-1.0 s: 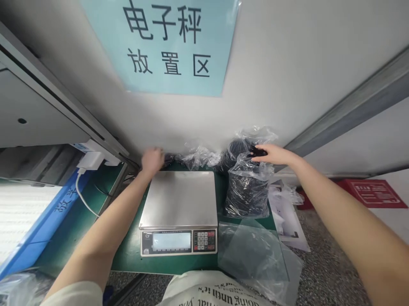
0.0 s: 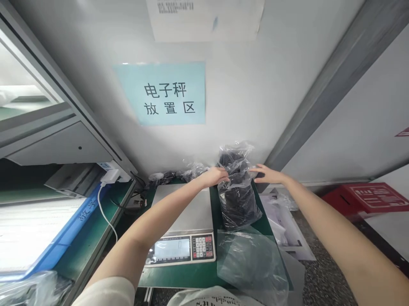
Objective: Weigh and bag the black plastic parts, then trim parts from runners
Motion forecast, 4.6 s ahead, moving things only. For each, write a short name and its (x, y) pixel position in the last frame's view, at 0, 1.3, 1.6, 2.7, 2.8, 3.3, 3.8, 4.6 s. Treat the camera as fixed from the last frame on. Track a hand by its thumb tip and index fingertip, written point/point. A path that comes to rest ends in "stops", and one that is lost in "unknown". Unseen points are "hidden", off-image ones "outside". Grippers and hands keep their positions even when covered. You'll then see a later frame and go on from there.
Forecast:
large clear bag of black parts: (238, 201) (169, 196) (163, 196) (173, 189) (172, 190) stops
left hand: (229, 180)/(226, 181) (137, 163)/(133, 167) (132, 184)/(121, 150) (156, 207)/(129, 175) (155, 207)/(129, 174) (149, 213)/(129, 173) (152, 207)/(131, 169) (147, 213)/(123, 176)
right hand: (250, 180)/(249, 173) (194, 164)/(206, 167) (191, 170)/(198, 162) (194, 199)/(208, 168) (194, 199)/(207, 168) (197, 196)/(209, 164) (209, 195)/(220, 168) (240, 209)/(246, 203)

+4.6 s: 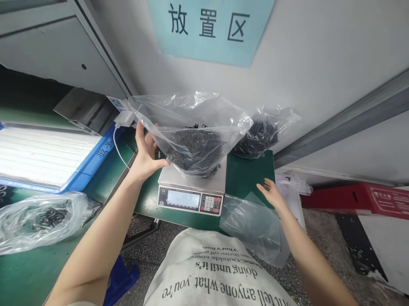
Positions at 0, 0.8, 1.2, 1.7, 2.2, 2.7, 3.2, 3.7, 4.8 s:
large clear bag of black parts: (193, 146) (218, 150) (321, 197) (286, 239) (268, 221) (271, 222) (269, 224) (275, 227) (282, 230)
rounded clear bag of black parts: (257, 137) (262, 138) (386, 95) (272, 138) (173, 154) (181, 154) (186, 152) stops
left hand: (169, 166)/(142, 118) (214, 119)/(221, 136) (304, 154)/(321, 174) (287, 223)/(296, 229) (296, 236)/(287, 217) (292, 241)/(285, 209) (283, 243)/(277, 202) (282, 248)/(278, 203) (283, 251)/(278, 205)
right hand: (256, 182)/(262, 178) (277, 120)/(275, 125) outside (327, 69)/(337, 88) (199, 120)/(211, 131) (192, 133)/(198, 132) (192, 133)/(197, 123) (196, 129)/(199, 113) (204, 108)/(204, 114)

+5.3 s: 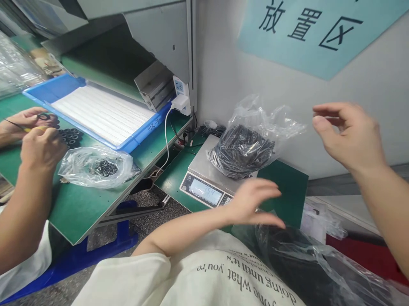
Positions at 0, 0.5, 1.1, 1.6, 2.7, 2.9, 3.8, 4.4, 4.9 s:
rounded clear bag of black parts: (242, 150) (241, 153) (243, 149) (246, 153) (245, 152) (250, 154) (242, 154) stops
left hand: (281, 227)/(276, 188) (256, 120)/(251, 125) (239, 113)/(235, 117) (287, 128)/(279, 129) (258, 116)/(255, 120) (269, 122)/(268, 127) (258, 135)/(260, 119) (262, 120)/(255, 126) (248, 126)/(241, 127)
right hand: (309, 123)/(308, 113) (255, 141)/(255, 130) (292, 109)/(284, 126) (253, 124)/(263, 124) (269, 104)/(257, 130) (271, 115)/(261, 127) (260, 129)/(255, 120) (267, 128)/(265, 134) (263, 154)/(265, 161)

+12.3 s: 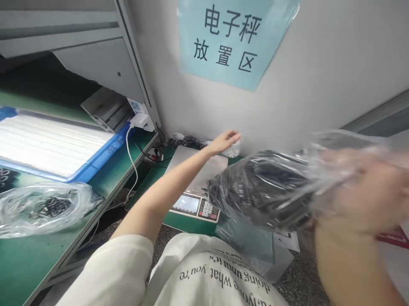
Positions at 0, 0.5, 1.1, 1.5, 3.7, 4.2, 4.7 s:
large clear bag of black parts: (268, 189) (193, 165) (200, 165) (198, 159) (199, 158) stops
left hand: (240, 136)/(240, 139) (198, 123)/(200, 124) (198, 133)/(195, 131) (193, 140)/(198, 133) (198, 177)/(195, 139) (196, 174)/(194, 142) (199, 172)/(188, 122)
right hand: (355, 156)/(333, 163) (206, 133)/(215, 140) (233, 131)/(235, 132) (229, 112)/(230, 110) (203, 146)/(206, 142) unknown

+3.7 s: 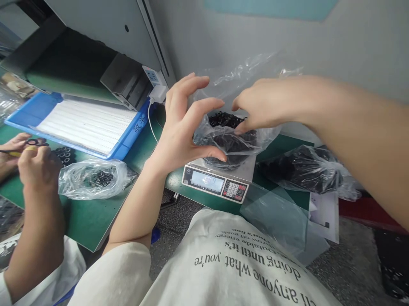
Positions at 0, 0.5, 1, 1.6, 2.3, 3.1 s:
large clear bag of black parts: (229, 136) (231, 137) (230, 137) (231, 144) (226, 137) (230, 141)
left hand: (230, 161)/(226, 108) (226, 157)/(224, 114) (230, 155)/(217, 81) (238, 148)/(220, 79) (218, 112)/(208, 114) (222, 112)/(208, 123)

